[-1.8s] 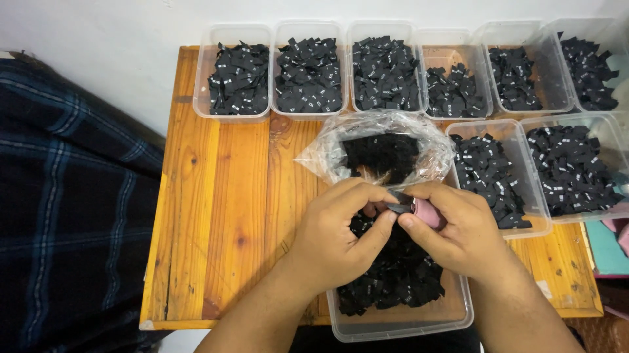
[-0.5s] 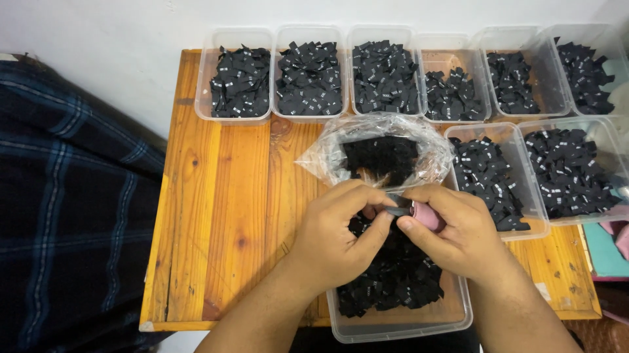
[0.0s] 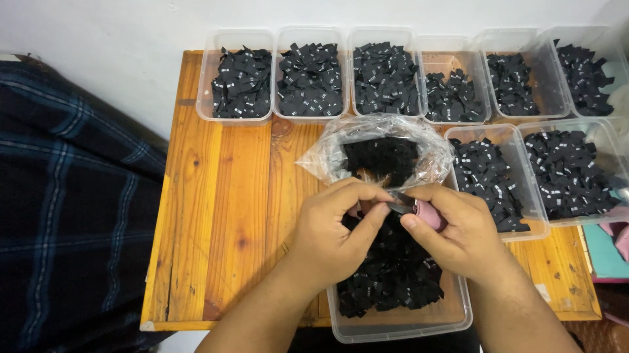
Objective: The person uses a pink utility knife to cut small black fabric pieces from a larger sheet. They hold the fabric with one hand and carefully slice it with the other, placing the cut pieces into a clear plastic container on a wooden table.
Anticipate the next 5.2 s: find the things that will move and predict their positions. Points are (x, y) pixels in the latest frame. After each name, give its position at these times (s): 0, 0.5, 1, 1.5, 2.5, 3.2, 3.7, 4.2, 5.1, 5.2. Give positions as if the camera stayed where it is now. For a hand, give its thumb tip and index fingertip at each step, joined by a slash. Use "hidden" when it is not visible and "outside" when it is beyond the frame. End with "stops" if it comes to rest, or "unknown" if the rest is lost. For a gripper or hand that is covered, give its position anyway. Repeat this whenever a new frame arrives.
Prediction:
small black fabric label: (392, 204) (390, 200) (386, 199) (384, 199) (379, 200) (389, 200) (392, 202) stops
left hand: (385, 206)/(392, 203) (384, 202)/(390, 197) (380, 200)/(389, 192) (381, 199)/(381, 207) (374, 200)/(367, 217) (387, 200)/(388, 212) (390, 201)/(393, 207) (391, 203)/(396, 208) (390, 205)/(394, 213) (391, 206)/(395, 214)

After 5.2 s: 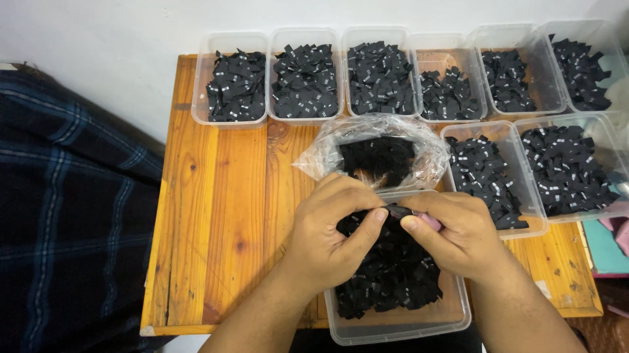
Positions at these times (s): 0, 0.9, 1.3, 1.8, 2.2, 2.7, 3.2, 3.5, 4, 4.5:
small black fabric label: (386, 207) (388, 209) (388, 209) (389, 210) (391, 213) (391, 214) (392, 215) (392, 216) (394, 211) (370, 198)
left hand: (384, 207)/(388, 215) (386, 209)/(388, 216) (386, 210)/(389, 216) (386, 210)/(391, 217) (390, 213)/(391, 222) (391, 215)/(393, 221) (392, 217)/(393, 222) (393, 217)/(394, 221) (392, 213)/(393, 222) (373, 199)/(386, 190)
right hand: (406, 218)/(401, 213) (406, 220)/(402, 213) (404, 219)/(402, 216) (405, 222)/(406, 216) (406, 224)/(406, 219) (404, 224)/(404, 219) (403, 223)/(403, 220) (403, 224)/(403, 221) (410, 222)/(410, 217) (404, 217)/(404, 195)

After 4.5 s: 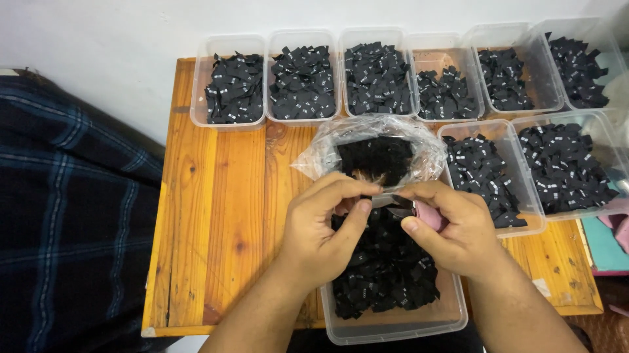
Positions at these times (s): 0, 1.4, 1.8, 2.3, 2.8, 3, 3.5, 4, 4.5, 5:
pink-handled thread snips: (421, 211) (425, 207) (424, 206) (419, 206) (417, 204) (415, 202) (430, 201) (445, 154) (459, 99) (423, 77)
small black fabric label: (366, 197) (378, 204) (371, 199) (374, 196) (368, 181) (365, 179) (379, 183) (406, 160) (406, 114) hidden
left hand: (368, 199)/(381, 189) (381, 207)/(375, 205) (379, 202)/(375, 188) (371, 196)/(372, 189) (357, 195)/(364, 175) (353, 191)/(359, 170) (365, 200)/(366, 174) (371, 198)/(371, 173) (374, 176)/(377, 171) (313, 143)/(316, 140)
right hand: (401, 216)/(400, 194) (405, 215)/(407, 196) (402, 214)/(405, 197) (403, 209)/(399, 189) (404, 215)/(408, 190) (398, 206)/(395, 166) (403, 203)/(395, 178) (415, 157)/(426, 176) (421, 104)/(433, 125) (401, 84)/(407, 88)

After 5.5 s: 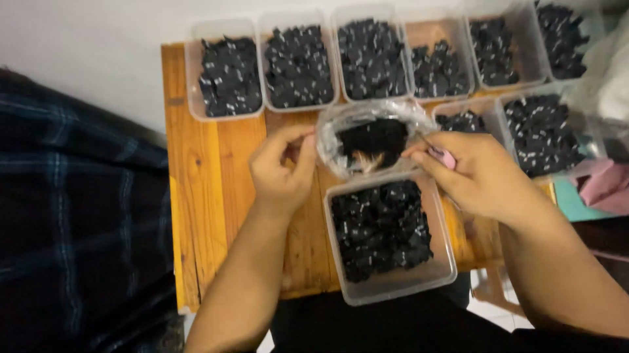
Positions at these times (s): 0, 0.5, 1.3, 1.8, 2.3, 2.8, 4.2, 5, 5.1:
pink-handled thread snips: (441, 155) (387, 212) (409, 202) (421, 194) (416, 194) (416, 183) (423, 181) (422, 179) (419, 175)
small black fabric label: hidden hidden (379, 195) (385, 201) (380, 197) (379, 190) (380, 181) (378, 179) (371, 178)
left hand: (311, 138)/(313, 133) (308, 135)/(311, 130) (379, 196)/(380, 193) (382, 202)/(387, 183) (380, 201)/(381, 184) (381, 195)/(382, 181) (378, 187)/(377, 164) (373, 178)/(381, 173) (363, 175)/(368, 174)
right hand: (418, 155)/(407, 157) (376, 218)/(363, 206) (382, 209)/(379, 206) (386, 214)/(389, 195) (381, 206)/(385, 193) (381, 198)/(385, 178) (386, 191)/(398, 148) (379, 188)/(389, 158) (380, 182)/(389, 156)

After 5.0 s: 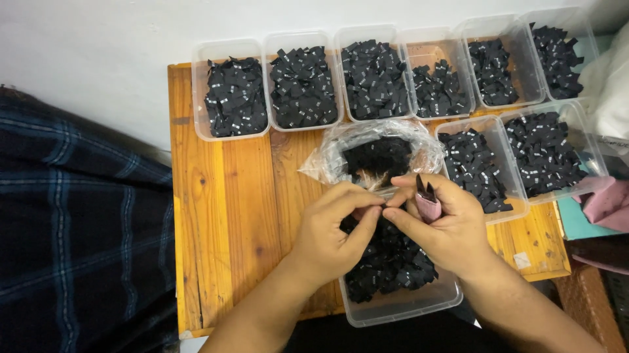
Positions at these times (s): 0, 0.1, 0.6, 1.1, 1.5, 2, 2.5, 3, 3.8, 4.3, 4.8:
pink-handled thread snips: (428, 203) (425, 199) (391, 211) stops
small black fabric label: (383, 205) (377, 205) (363, 195) (366, 197) stops
left hand: (379, 205)/(387, 200) (369, 202)/(374, 201) (356, 196)/(362, 190) (360, 196)/(364, 189) (362, 198)/(363, 191) (362, 198)/(365, 192) (365, 199)/(365, 191) stops
right hand: (385, 212)/(393, 183) (386, 207)/(393, 180) (384, 216)/(371, 198) (388, 209)/(376, 205) stops

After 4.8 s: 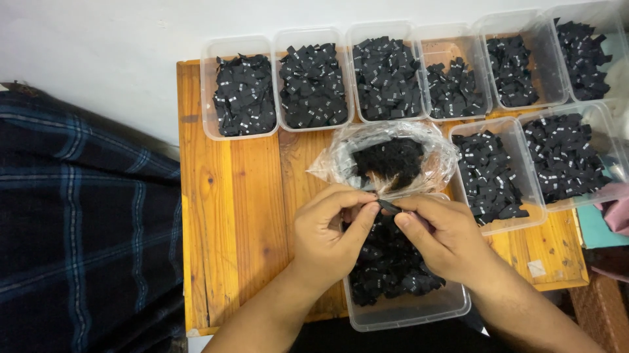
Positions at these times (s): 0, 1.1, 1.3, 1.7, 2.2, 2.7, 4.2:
pink-handled thread snips: (405, 213) (411, 207) (411, 207) (426, 219) (431, 233) (435, 219) (399, 215)
small black fabric label: (380, 202) (377, 197) (376, 198) (389, 209) (395, 228) (396, 219) (369, 202)
left hand: (379, 202)/(377, 197) (375, 199)/(380, 189) (373, 198)/(379, 187) (381, 214)/(384, 209) (396, 234)/(394, 219) (392, 226)/(393, 212) (363, 206)/(367, 201)
right hand: (400, 214)/(386, 210) (402, 206)/(388, 204) (404, 206)/(390, 202) (394, 226)/(396, 201) (394, 232)/(402, 231) (407, 222)/(405, 214) (396, 221)/(381, 211)

